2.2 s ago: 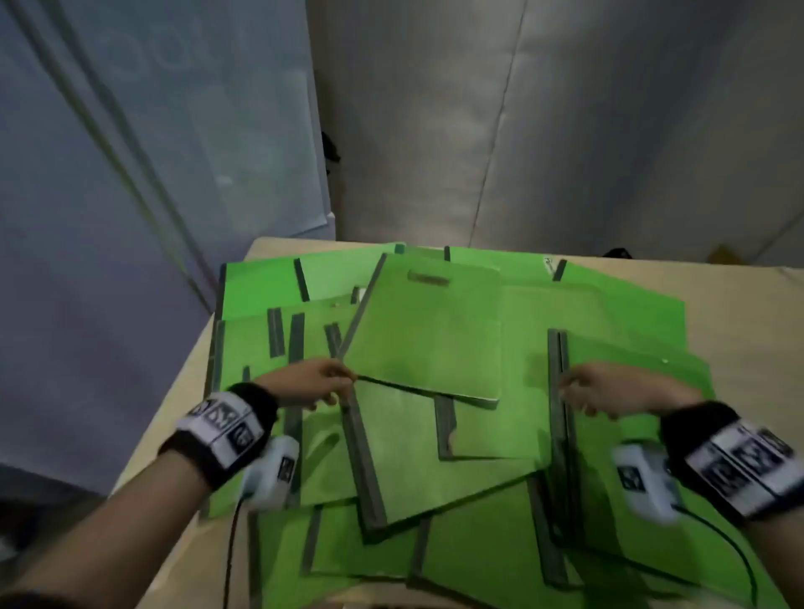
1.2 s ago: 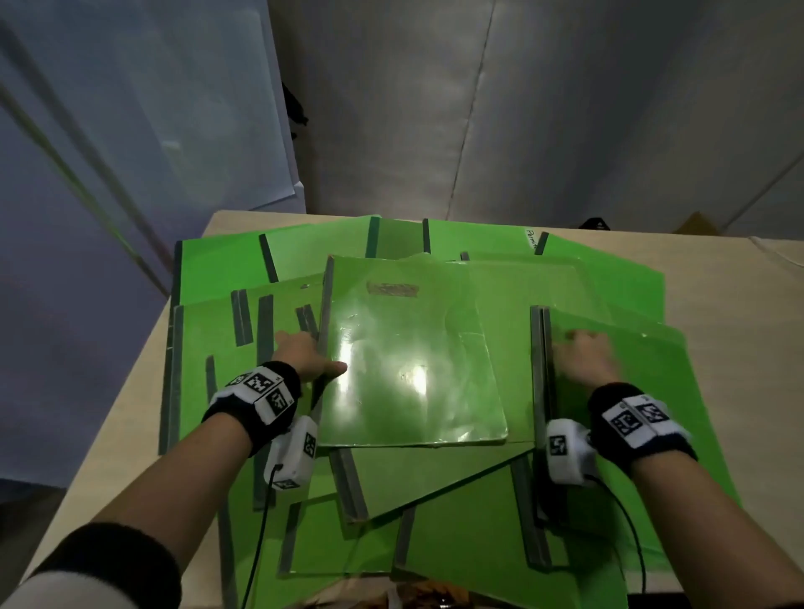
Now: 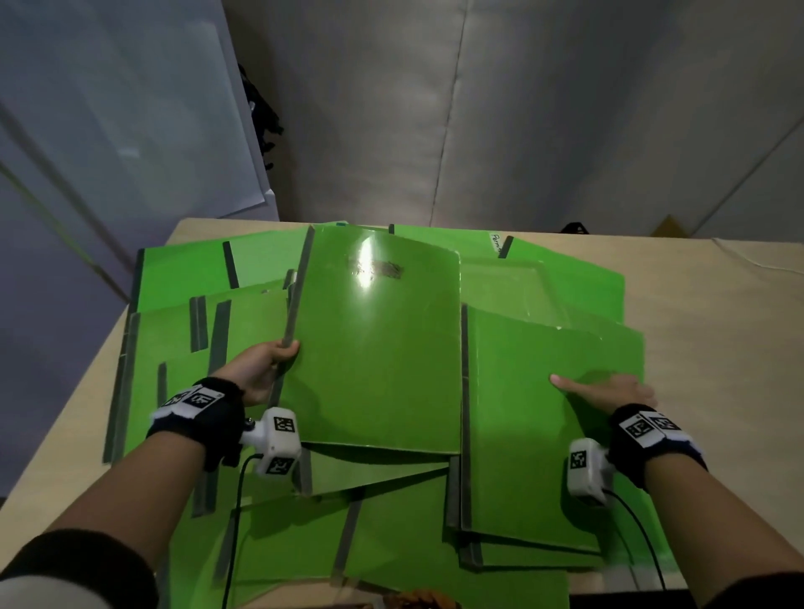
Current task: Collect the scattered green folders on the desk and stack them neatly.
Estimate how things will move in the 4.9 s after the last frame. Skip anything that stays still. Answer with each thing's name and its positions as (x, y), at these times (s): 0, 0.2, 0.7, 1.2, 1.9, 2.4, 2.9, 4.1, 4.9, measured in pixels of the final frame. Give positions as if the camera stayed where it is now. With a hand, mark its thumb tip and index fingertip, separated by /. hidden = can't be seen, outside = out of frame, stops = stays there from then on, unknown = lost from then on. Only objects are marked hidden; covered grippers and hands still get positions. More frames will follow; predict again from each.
green folder with scribbled-out label: (374, 339) (367, 328) (396, 358) (409, 364) (403, 360) (349, 366) (334, 347) (394, 386) (347, 395)
plain green folder with grey spine: (540, 427) (545, 424) (499, 401) (506, 379) hidden hidden hidden hidden hidden
green folder with four black marks: (509, 289) (509, 289) (509, 289) (509, 289) (509, 289) (509, 289) (472, 323) (362, 275) (247, 297)
left hand: (299, 349)/(299, 348) (283, 352)/(279, 350) (326, 352)/(323, 341) (339, 363)/(306, 360) (260, 365)/(209, 365) (280, 345)/(274, 352) (260, 353)/(250, 350) (329, 379)/(317, 369) (300, 386)/(276, 397)
right hand: (553, 380)/(604, 398) (553, 387)/(634, 388) (511, 348)/(547, 348) (519, 338)/(555, 344) (443, 354)/(479, 347) (420, 350)/(443, 342) (487, 341)/(532, 346) (496, 376)/(495, 393) (420, 372)/(439, 376)

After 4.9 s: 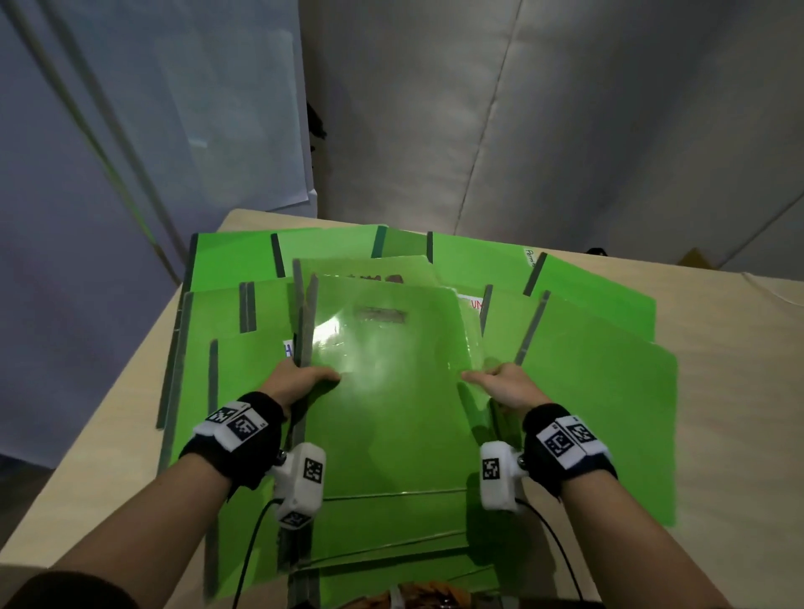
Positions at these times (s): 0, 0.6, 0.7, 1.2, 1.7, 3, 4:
green folder with scribbled-out label: (389, 387) (371, 378) (367, 371) (389, 375) (369, 364) (388, 375) (386, 356)
green folder with four black marks: (371, 269) (352, 260) (361, 254) (375, 255) (361, 239) (370, 254) hidden
olive green folder with grey spine: (601, 396) (575, 380) (559, 361) (538, 340) (523, 352) hidden hidden
left hand: (345, 374)/(316, 384) (311, 372)/(271, 364) (320, 362)/(284, 359) (342, 351)/(294, 342) (317, 346)/(291, 337) (338, 362)/(293, 345) (337, 345)/(317, 348)
right hand: (461, 371)/(476, 378) (508, 380)/(531, 359) (493, 375)/(511, 349) (476, 381)/(481, 348) (530, 370)/(580, 356) (466, 377)/(477, 365) (577, 366)/(615, 367)

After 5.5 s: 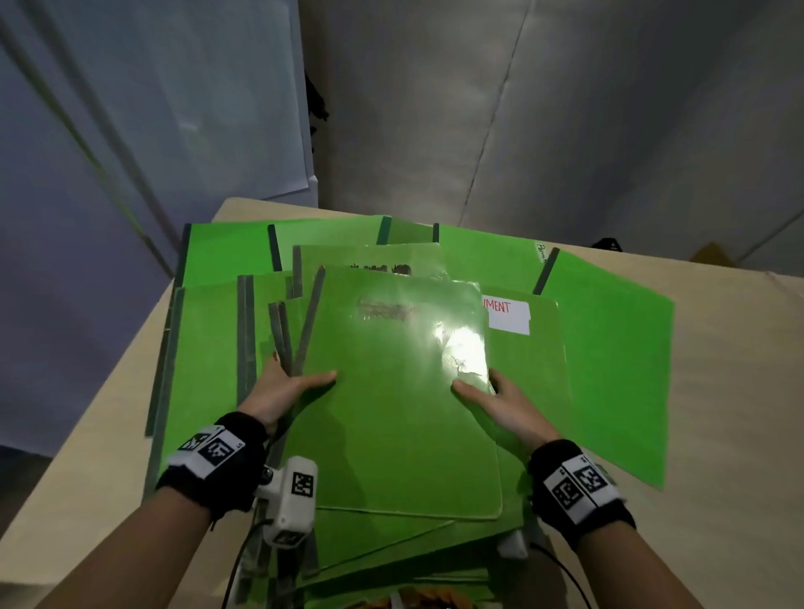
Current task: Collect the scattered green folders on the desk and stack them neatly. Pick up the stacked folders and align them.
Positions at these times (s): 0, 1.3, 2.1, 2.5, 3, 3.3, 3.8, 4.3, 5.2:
green folder with scribbled-out label: (396, 392) (411, 392) (341, 372) (316, 384) (319, 371) (325, 363) (430, 139) (408, 285) (415, 303)
green folder with four black marks: (371, 259) (394, 259) (316, 246) (298, 245) (309, 219) (323, 200) hidden hidden hidden
green folder with long grey spine: (203, 364) (203, 364) (183, 335) hidden hidden hidden hidden hidden hidden
left hand: (341, 366)/(294, 348) (363, 377)/(317, 361) (279, 376)/(220, 369) (268, 375)/(217, 387) (261, 367)/(226, 359) (255, 357)/(214, 323) (321, 202)/(281, 185) (350, 269)/(305, 204) (354, 306)/(330, 255)
right hand: (456, 377)/(487, 365) (455, 371)/(498, 371) (373, 351)/(426, 340) (357, 371)/(376, 364) (369, 371)/(389, 353) (374, 363)/(408, 342) (487, 201)/(531, 154) (472, 256)/(516, 200) (536, 245)/(514, 262)

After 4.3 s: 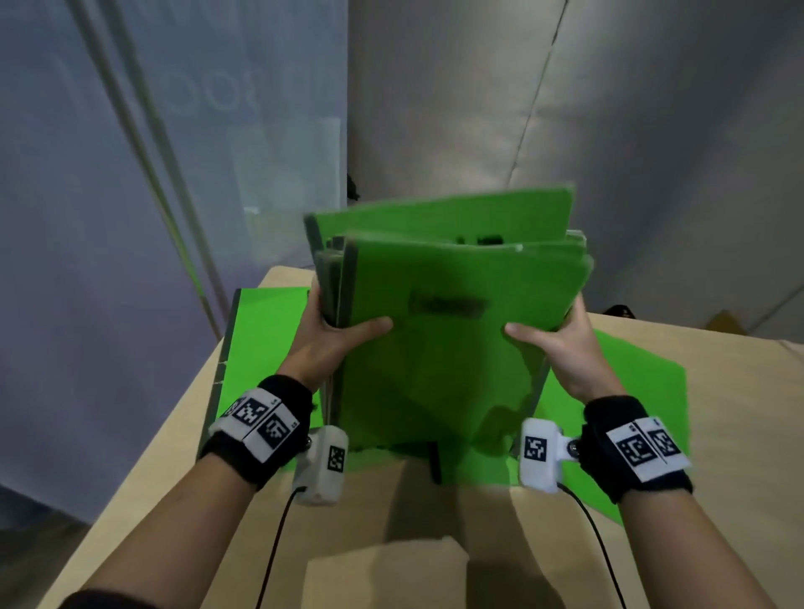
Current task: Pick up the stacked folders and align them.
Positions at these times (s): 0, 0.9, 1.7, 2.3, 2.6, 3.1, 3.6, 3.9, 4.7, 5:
green folder with scribbled-out label: (446, 345) (451, 362) (463, 353) (531, 402) (458, 386) (428, 388) (333, 390) (341, 384) (371, 417) (382, 400)
bright green folder with torn dark spine: (258, 345) (258, 345) (258, 345) (258, 345) (258, 345) (258, 345) (241, 315) (256, 307) (270, 352) (274, 314)
bright green folder with dark spine: (641, 383) (641, 383) (641, 383) (642, 370) (569, 340) (522, 344) (452, 364) (440, 352) hidden hidden
left hand: (399, 330)/(357, 276) (401, 362)/(376, 319) (426, 347)/(375, 333) (483, 395)/(429, 384) (414, 384)/(369, 380) (379, 381)/(326, 371) (284, 370)/(259, 380) (294, 360)/(274, 365) (331, 394)/(303, 410) (328, 389)/(282, 369)
right hand: (504, 322)/(535, 274) (557, 313)/(536, 327) (500, 377)/(520, 370) (568, 408)/(601, 416) (502, 386)/(521, 389) (504, 365)/(516, 378) (464, 396)/(495, 385) (435, 405)/(455, 376) (421, 410)/(458, 400) (423, 390)/(462, 382)

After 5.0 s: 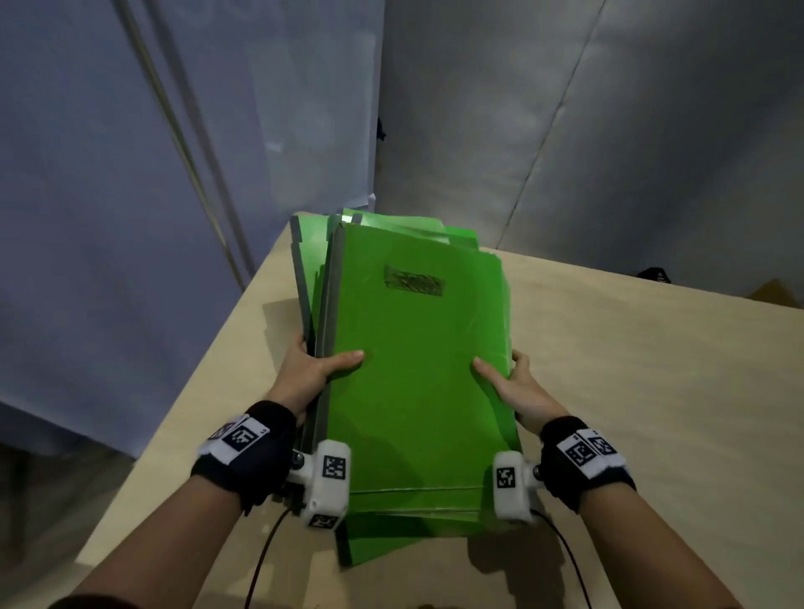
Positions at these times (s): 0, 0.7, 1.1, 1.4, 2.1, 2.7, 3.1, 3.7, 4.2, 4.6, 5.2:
green folder with scribbled-out label: (417, 364) (492, 243) (482, 281) (482, 310) (518, 317) (535, 323) (531, 326) (514, 329) (516, 296) (510, 321) (509, 318)
left hand: (362, 352)/(311, 326) (412, 273)/(399, 224) (452, 252)/(400, 194) (457, 241)/(387, 185) (496, 246)/(433, 192) (517, 102)/(484, 18) (454, 91)/(438, 51) (467, 324)/(428, 265) (442, 269)/(423, 237) (434, 313)/(423, 276) (452, 339)/(413, 298)
right hand: (464, 357)/(500, 348) (555, 282)/(580, 246) (554, 291)/(598, 221) (592, 231)/(628, 183) (637, 240)/(663, 218) (730, 125)/(724, 94) (712, 165)/(777, 102) (590, 340)/(582, 302) (575, 317)/(582, 287) (572, 343)/(578, 303) (555, 354)/(571, 314)

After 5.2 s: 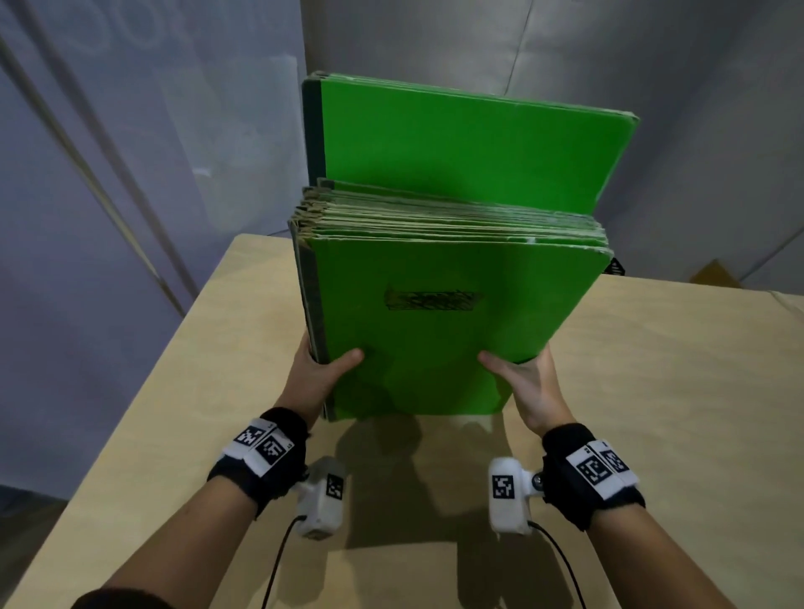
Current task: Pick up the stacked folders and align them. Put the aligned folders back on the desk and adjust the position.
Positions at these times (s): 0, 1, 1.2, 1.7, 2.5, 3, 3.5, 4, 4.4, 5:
green folder with scribbled-out label: (437, 326) (439, 317) (434, 302) (499, 307) (676, 446) (678, 410) (676, 359) (666, 359) stops
left hand: (372, 355)/(344, 315) (378, 348)/(362, 315) (372, 332)/(355, 304) (448, 322)/(434, 330) (641, 432)/(564, 434) (630, 400)/(592, 402) (626, 356)/(632, 363) (619, 355)/(626, 365) (625, 355)/(604, 377) (631, 380)/(597, 399)
right hand: (480, 359)/(504, 316) (468, 379)/(484, 352) (460, 371)/(482, 338) (544, 368)/(559, 334) (738, 461)/(745, 477) (739, 417)/(757, 440) (720, 365)/(747, 380) (707, 368)/(723, 390) (753, 394)/(747, 412) (757, 424)/(740, 427)

